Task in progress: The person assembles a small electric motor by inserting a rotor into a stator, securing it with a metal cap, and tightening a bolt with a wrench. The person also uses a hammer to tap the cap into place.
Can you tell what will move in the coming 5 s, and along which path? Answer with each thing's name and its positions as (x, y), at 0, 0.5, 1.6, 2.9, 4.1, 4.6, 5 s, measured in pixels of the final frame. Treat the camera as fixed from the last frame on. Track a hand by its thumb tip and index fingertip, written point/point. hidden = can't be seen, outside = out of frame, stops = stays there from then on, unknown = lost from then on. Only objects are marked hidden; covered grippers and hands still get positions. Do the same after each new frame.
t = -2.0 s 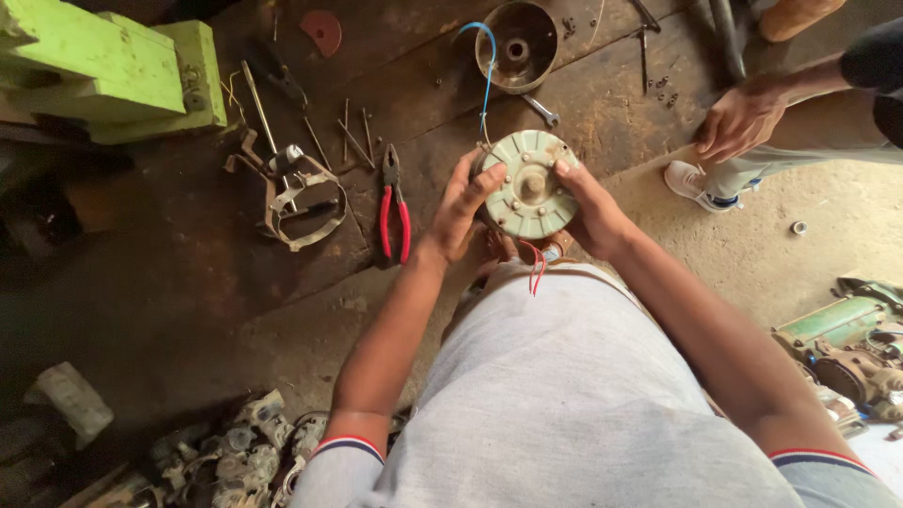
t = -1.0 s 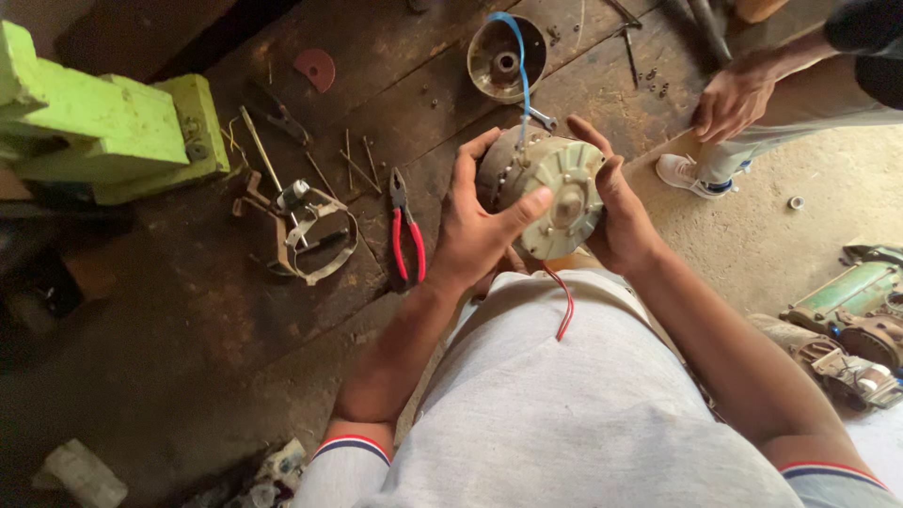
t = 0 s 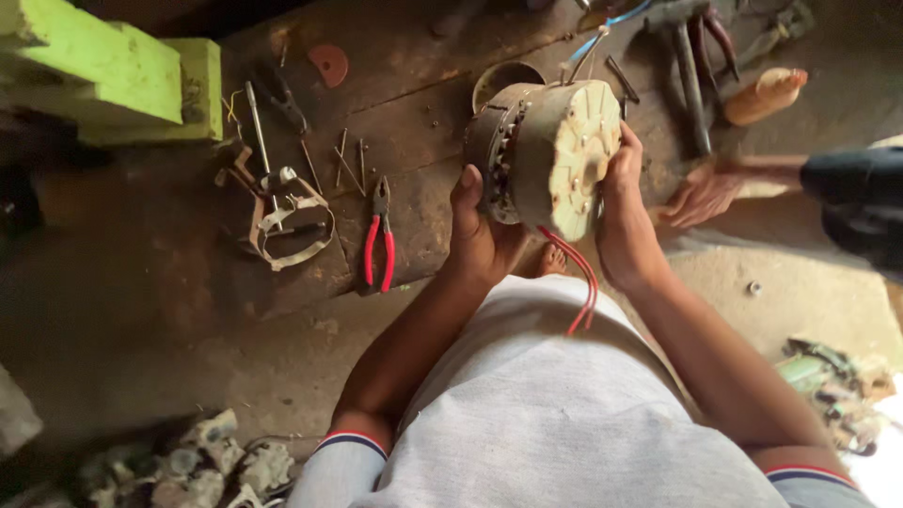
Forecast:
small electric motor with grey end cover and wires: (543, 155) (576, 160) (556, 170) (535, 179) (534, 179) (536, 178) (535, 186)
left hand: (467, 173)/(520, 141) (533, 198)/(520, 131) (510, 193)/(499, 138) (527, 177)/(478, 150) (562, 211)/(556, 154) (557, 218)/(552, 156) (552, 225)/(554, 171)
right hand: (632, 166)/(601, 129) (642, 250)/(705, 79) (595, 247)/(628, 229) (563, 188)/(572, 206) (555, 202)/(563, 211) (555, 222)/(570, 231) (543, 209)/(551, 221)

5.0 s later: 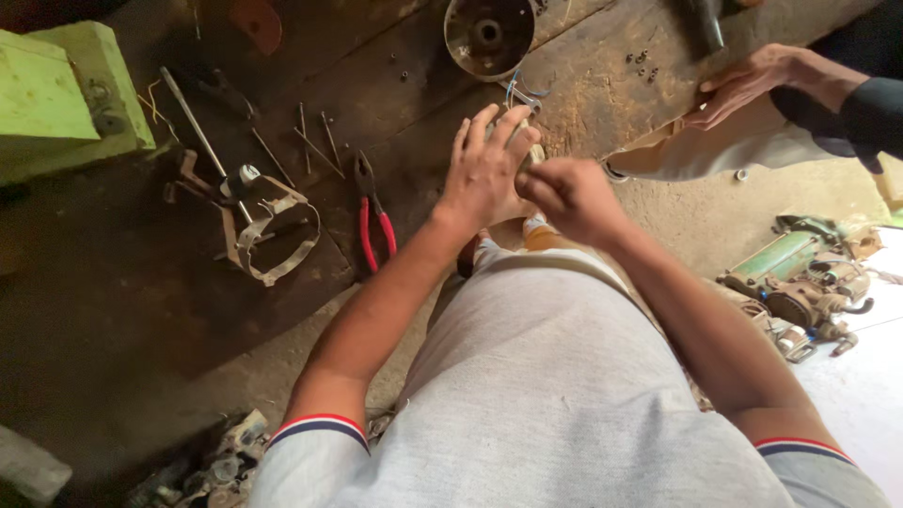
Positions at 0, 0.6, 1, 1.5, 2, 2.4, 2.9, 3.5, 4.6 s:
small electric motor with grey end cover and wires: (514, 155) (508, 157) (513, 160) (503, 164) (493, 165) (494, 157) (512, 157) (514, 161) (515, 151)
left hand: (537, 194)/(534, 134) (532, 202)/(529, 128) (525, 221)/(526, 104) (496, 219)/(497, 123) (493, 219)/(493, 122) (503, 206)/(503, 113) (525, 208)/(521, 114) (528, 204)/(516, 115) (530, 200)/(514, 112)
right hand: (528, 183)/(538, 194) (549, 210)/(567, 215) (536, 178)/(544, 124) (539, 202)/(526, 108) (505, 212)/(522, 106) (513, 172)/(532, 144) (542, 201)/(555, 208) (545, 203)/(555, 199) (546, 196)/(578, 161)

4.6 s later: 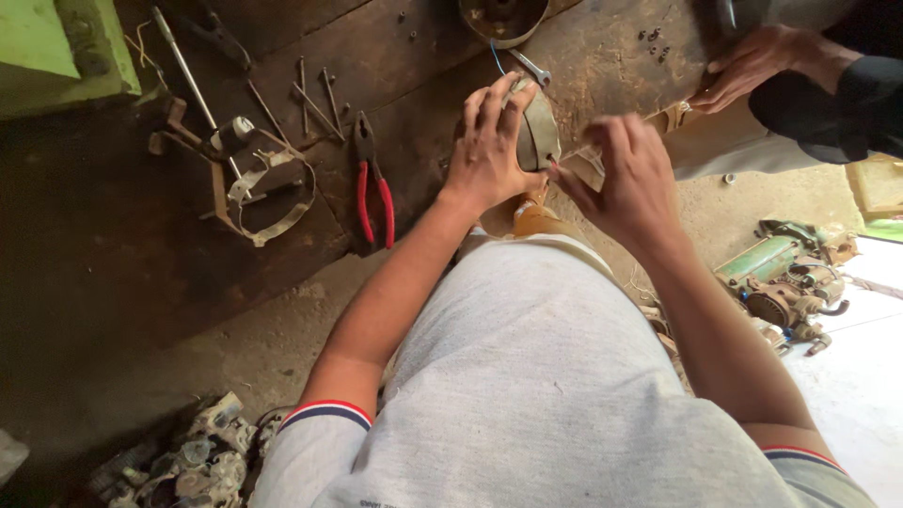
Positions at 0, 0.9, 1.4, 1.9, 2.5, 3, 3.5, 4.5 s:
small electric motor with grey end cover and wires: (528, 127) (530, 132) (569, 118) (559, 113) (524, 113) (556, 113) (565, 106) (576, 98)
left hand: (539, 180)/(529, 86) (487, 100)/(515, 108) (494, 94)/(510, 92) (516, 106)/(524, 102) (473, 102)/(469, 97) (584, 156)/(520, 84) (584, 147)/(535, 79) (538, 100)/(517, 86)
right hand: (557, 172)/(592, 138) (521, 173)/(579, 81) (603, 128)/(591, 83) (596, 101)/(570, 69) (557, 128)/(538, 91) (556, 123)/(543, 113) (551, 145)/(573, 133) (606, 88)/(611, 35)

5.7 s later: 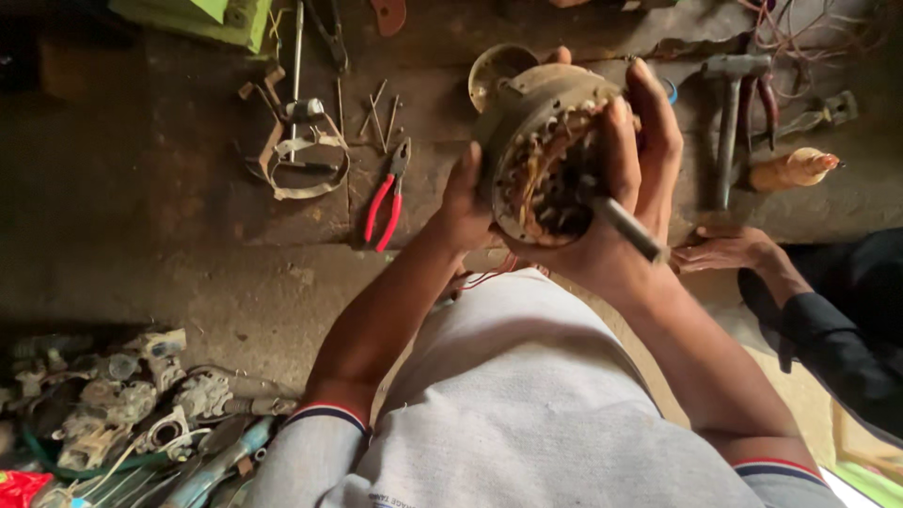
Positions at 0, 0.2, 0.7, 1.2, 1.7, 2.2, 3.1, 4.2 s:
small electric motor with grey end cover and wires: (557, 158) (551, 180) (539, 227) (565, 278) (561, 290) (666, 213) (641, 244) (692, 288)
left hand: (466, 151)/(542, 141) (458, 176)/(529, 154) (423, 203)/(504, 174) (435, 326)/(539, 177) (462, 389)/(516, 157) (635, 398)/(645, 281) (533, 188)/(617, 143) (510, 178)/(632, 169)
right hand: (506, 218)/(632, 125) (605, 170)/(659, 119) (587, 258)/(628, 217) (690, 278)/(697, 174) (491, 335)/(703, 278) (607, 298)/(721, 164) (534, 292)/(840, 336) (556, 344)/outside

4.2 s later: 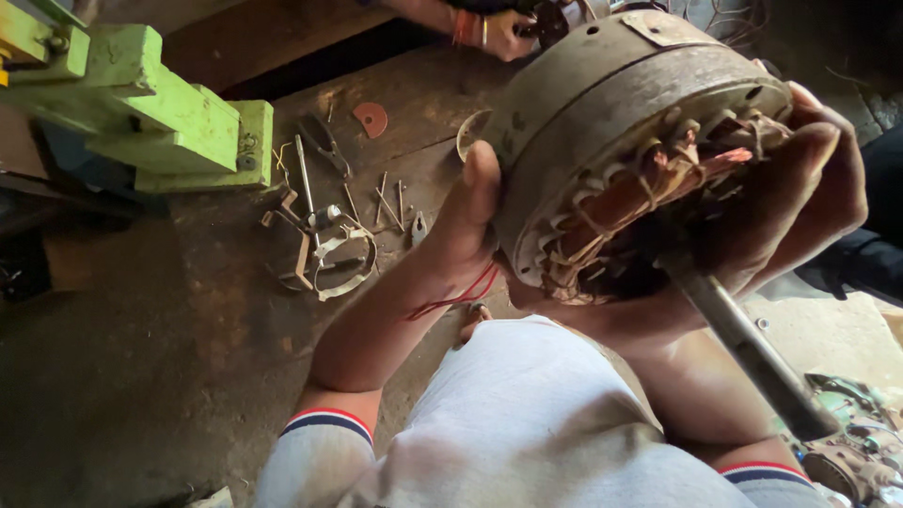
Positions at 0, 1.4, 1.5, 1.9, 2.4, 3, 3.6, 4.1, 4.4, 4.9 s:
small electric motor with grey end cover and wires: (628, 155) outside outside (895, 222) (663, 175) (517, 185) (490, 187) (492, 180) (484, 169) (487, 172)
left hand: (475, 155)/(561, 133) (780, 123)/outside (780, 126)/outside (661, 122)/(806, 134) (648, 223)/(636, 138) (484, 177)/(495, 179) (461, 182)/(454, 182) (467, 176)/(459, 167) (497, 192)/(451, 167) (502, 193)/(454, 165)
right hand: (555, 234)/outside (764, 359)/outside (745, 346)/outside (699, 302)/outside (613, 218)/(766, 196) (532, 182)/(524, 143) (507, 158)/(499, 156) (502, 145)/(500, 153) (495, 129)/(478, 127) (473, 159)/(486, 175)

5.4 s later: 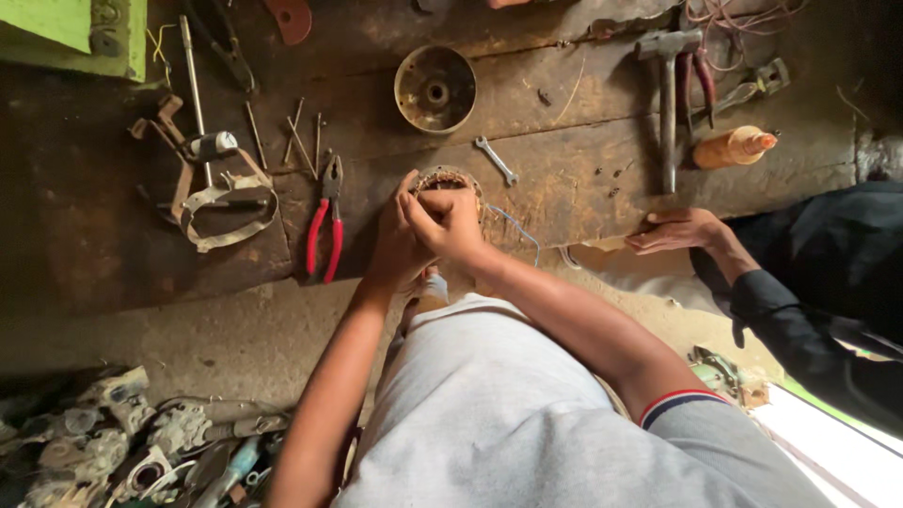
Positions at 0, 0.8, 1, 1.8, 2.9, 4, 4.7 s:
small electric motor with grey end cover and wires: (446, 205) (453, 212) (450, 211) (428, 215) (414, 209) stops
bowl-shaped metal motor cap: (435, 89) (435, 89) (435, 89) (435, 89) (435, 89) (367, 116) (374, 222)
orange plastic oil bottle: (732, 148) (732, 148) (732, 148) (732, 148) (732, 148) (683, 140) (523, 138)
left hand: (454, 233)/(416, 175) (459, 251)/(418, 177) (450, 256)/(423, 178) (432, 257)/(407, 174) (433, 250)/(398, 172) (349, 152)/(344, 123) (355, 285)/(300, 234)
right hand: (408, 194)/(427, 214) (420, 191)/(443, 216) (409, 214)/(433, 218) (394, 231)/(428, 235) (393, 218)/(403, 199) (629, 198)/(688, 151) (479, 252)/(422, 248)

